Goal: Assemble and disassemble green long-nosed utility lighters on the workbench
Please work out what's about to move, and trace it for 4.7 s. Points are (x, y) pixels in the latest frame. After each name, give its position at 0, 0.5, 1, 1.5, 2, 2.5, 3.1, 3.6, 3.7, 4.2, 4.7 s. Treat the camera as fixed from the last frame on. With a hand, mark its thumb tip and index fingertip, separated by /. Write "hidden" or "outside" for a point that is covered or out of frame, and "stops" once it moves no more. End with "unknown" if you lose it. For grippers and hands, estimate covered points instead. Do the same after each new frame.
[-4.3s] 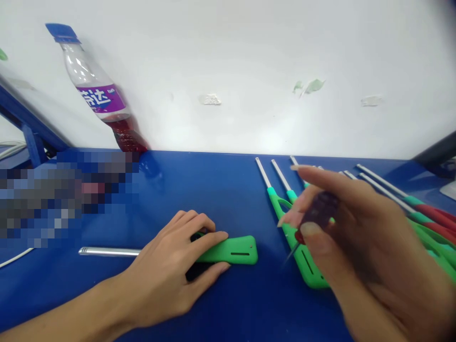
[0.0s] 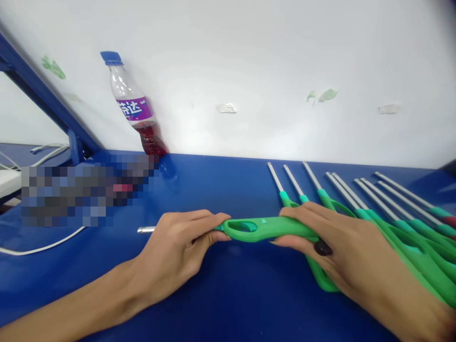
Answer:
green utility lighter body: (266, 228) (265, 242) (267, 232) (270, 248) (277, 282) (272, 235) (265, 222) (263, 222) (262, 223) (260, 228) (256, 232)
screwdriver with purple and red handle: (325, 248) (331, 277) (328, 261) (338, 291) (342, 285) (346, 279) (313, 248) (313, 252) (313, 253) (307, 259) (301, 261)
left hand: (223, 231)/(237, 224) (225, 245)/(228, 259) (225, 231)/(233, 224) (228, 243)/(211, 246) (224, 298)/(201, 308) (214, 232)/(212, 234) (225, 219)/(232, 206) (213, 210)/(222, 205) (214, 209)/(222, 204) (213, 210)/(219, 206) (214, 210)/(216, 207)
right hand: (278, 241)/(281, 224) (314, 240)/(290, 230) (304, 243)/(286, 224) (285, 262)/(288, 251) unknown

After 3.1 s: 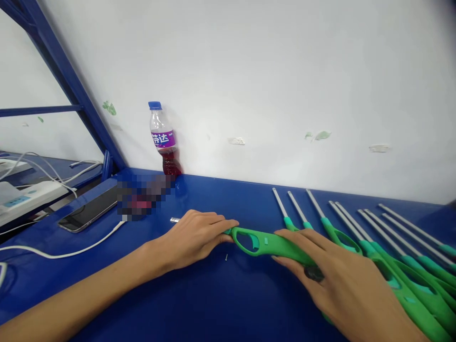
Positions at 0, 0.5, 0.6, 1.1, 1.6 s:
green utility lighter body: (271, 244) (269, 244) (268, 245) (266, 250) (263, 253)
screwdriver with purple and red handle: (315, 273) (315, 276) (315, 277) (310, 282) (304, 286)
left hand: (234, 238)/(240, 227) (223, 229)/(231, 225) (224, 228)/(231, 224) (224, 229)/(228, 226) (224, 229)/(226, 226)
right hand: (283, 254)/(280, 234) (281, 256)/(279, 234) (281, 257)/(279, 236) (281, 262)/(277, 241) (273, 264)/(271, 243)

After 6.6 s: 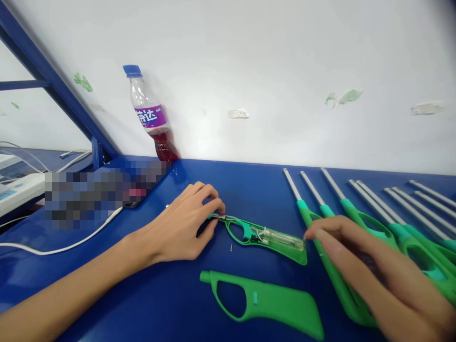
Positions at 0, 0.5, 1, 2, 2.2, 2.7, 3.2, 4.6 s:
green utility lighter body: (261, 237) (259, 240) (255, 243) (260, 236) (260, 235) (259, 239) (256, 238) (248, 224)
teal plastic trigger: (246, 231) (243, 234) (239, 236) (238, 257) stops
clear fuel tank: (283, 239) (280, 242) (275, 246) (278, 235) (279, 236) (274, 236) (279, 234) (271, 258)
metal nozzle tube with igniter wires: (210, 216) (203, 216) (198, 217) (201, 212) (202, 213) (199, 214) (195, 216) (192, 210)
left hand: (217, 220)/(224, 216) (230, 229)/(238, 226) (229, 223)/(230, 227) (232, 233)/(237, 240) (231, 234)/(242, 238) (236, 224)/(244, 223) (233, 222)/(237, 228) (244, 250)/(249, 253)
right hand: (318, 242)/(306, 233) (309, 242)/(299, 231) (292, 259)/(290, 238) (301, 258)/(282, 243) (302, 255)/(283, 235) (284, 242)/(278, 237) (296, 244)/(283, 237) (287, 265)/(277, 256)

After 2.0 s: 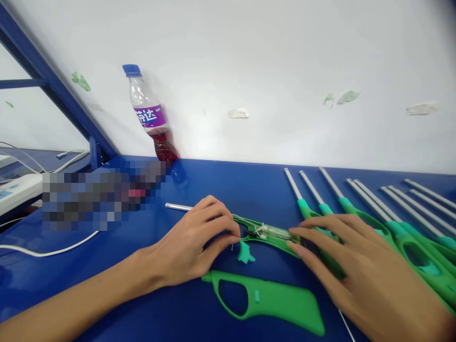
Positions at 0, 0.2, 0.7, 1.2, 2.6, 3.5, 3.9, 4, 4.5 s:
green utility lighter body: (261, 235) (262, 234) (260, 238) (257, 237) (250, 223) (250, 223) (250, 223) (251, 221) (261, 216)
clear fuel tank: (279, 234) (280, 234) (275, 235) (280, 233) (272, 257) (275, 266) stops
metal nozzle tube with igniter wires: (203, 212) (204, 212) (200, 214) (196, 215) (194, 210) (194, 210) (201, 210) (201, 208) (214, 200)
small metal valve lever: hidden hidden hidden hidden (250, 251) (243, 241) stops
left hand: (233, 233)/(239, 239) (233, 233)/(243, 237) (237, 224)/(245, 222) (234, 221)/(238, 227) (246, 249)/(251, 252) (235, 231)/(253, 232) (206, 214)/(217, 209) (209, 209)/(220, 207) (215, 201)/(231, 196)
right hand: (302, 256)/(283, 241) (303, 253)/(283, 234) (285, 241)/(279, 236) (297, 242)/(284, 236) (289, 263)/(279, 254) (293, 261)/(283, 256) (293, 254)/(276, 235) (297, 253)/(280, 235) (303, 249)/(282, 233)

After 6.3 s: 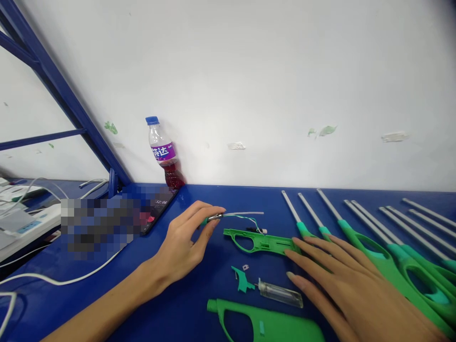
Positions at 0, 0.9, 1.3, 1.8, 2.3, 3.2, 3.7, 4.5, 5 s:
green utility lighter body: (260, 243) (261, 243) (261, 243) (261, 243) (261, 243) (264, 244) (261, 247) (256, 196) (253, 191)
green lighter casing half: (267, 327) (267, 327) (269, 328) (265, 335) (265, 291) (265, 240) (262, 242) (256, 194) (253, 189)
metal nozzle tube with igniter wires: (210, 219) (211, 214) (207, 213) (207, 215) (206, 216) (201, 216) (201, 216) (212, 201) (214, 190)
left hand: (214, 220)/(226, 212) (215, 216)/(223, 211) (214, 214)/(219, 213) (213, 216)/(220, 214) (212, 217)/(221, 218) (223, 234)/(234, 228) (226, 240)/(233, 233) (225, 208)/(223, 198) (222, 196)/(221, 186)
right hand: (294, 283)/(284, 251) (299, 281)/(286, 251) (292, 330)/(291, 306) (296, 314)/(274, 323) unknown

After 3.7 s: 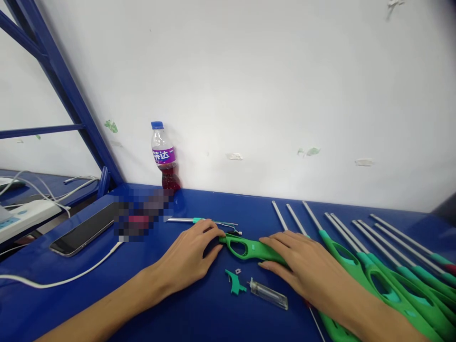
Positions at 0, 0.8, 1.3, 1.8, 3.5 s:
green utility lighter body: (254, 252) (250, 205) stops
green lighter casing half: (254, 248) (250, 203) stops
screwdriver with purple and red handle: (311, 310) (311, 310) (311, 310) (311, 310) (277, 271)
metal nozzle tube with igniter wires: (199, 220) (208, 206) (210, 196) stops
green long-nosed utility lighter: (326, 312) (326, 312) (326, 312) hidden (263, 289)
left hand: (221, 245)/(227, 239) (220, 214)/(219, 204) (218, 203)/(217, 193) (218, 208)/(217, 198) (242, 281)/(246, 289)
right hand: (265, 258)/(259, 241) (260, 213)/(262, 202) (262, 209)/(264, 197) unknown

